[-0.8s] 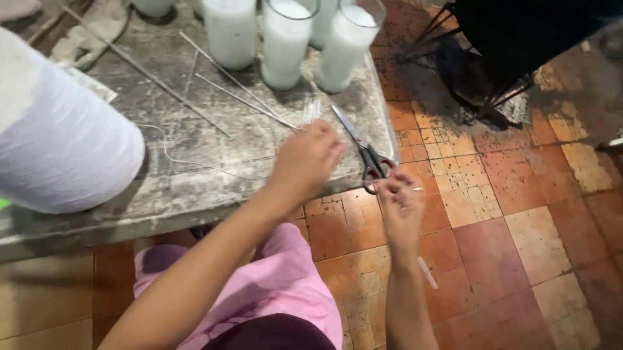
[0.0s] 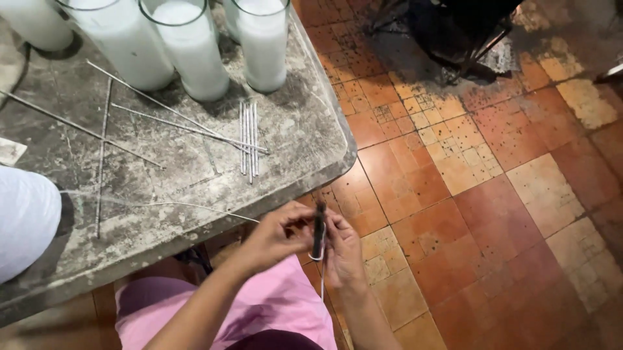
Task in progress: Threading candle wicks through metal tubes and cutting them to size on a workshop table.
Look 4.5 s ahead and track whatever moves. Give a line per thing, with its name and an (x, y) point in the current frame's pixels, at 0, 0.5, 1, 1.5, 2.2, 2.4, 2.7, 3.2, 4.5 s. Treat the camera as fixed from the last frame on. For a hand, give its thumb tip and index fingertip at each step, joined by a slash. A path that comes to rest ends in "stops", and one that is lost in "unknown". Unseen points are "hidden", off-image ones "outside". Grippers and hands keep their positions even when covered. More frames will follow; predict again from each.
black-handled scissors: (319, 226) (215, 205) (322, 220) (297, 219) (240, 212) (238, 211) (238, 217) (232, 224) (298, 138)
long thin white wick stick: (322, 280) hidden hidden hidden (306, 243) (300, 233) (289, 236) (289, 233) (304, 164)
loose strand of white wick string: (206, 208) (148, 203) (194, 210) (185, 211) (147, 205) (146, 205) (135, 209) (145, 208) (157, 228)
left hand: (315, 234)/(323, 213) (248, 222)/(250, 221) (321, 263)/(328, 251) (296, 262)/(302, 233) (214, 275)/(197, 233) (199, 280)/(192, 236) (210, 274)/(204, 271) (223, 275)/(220, 289) (148, 228)/(144, 228)
right hand: (327, 220)/(324, 217) (364, 179)/(366, 179) (323, 193)/(327, 191) (301, 197)/(302, 196) (239, 205)/(243, 203) (229, 209)/(233, 206) (215, 202)/(218, 203) (212, 214)/(215, 211) (284, 158)/(288, 150)

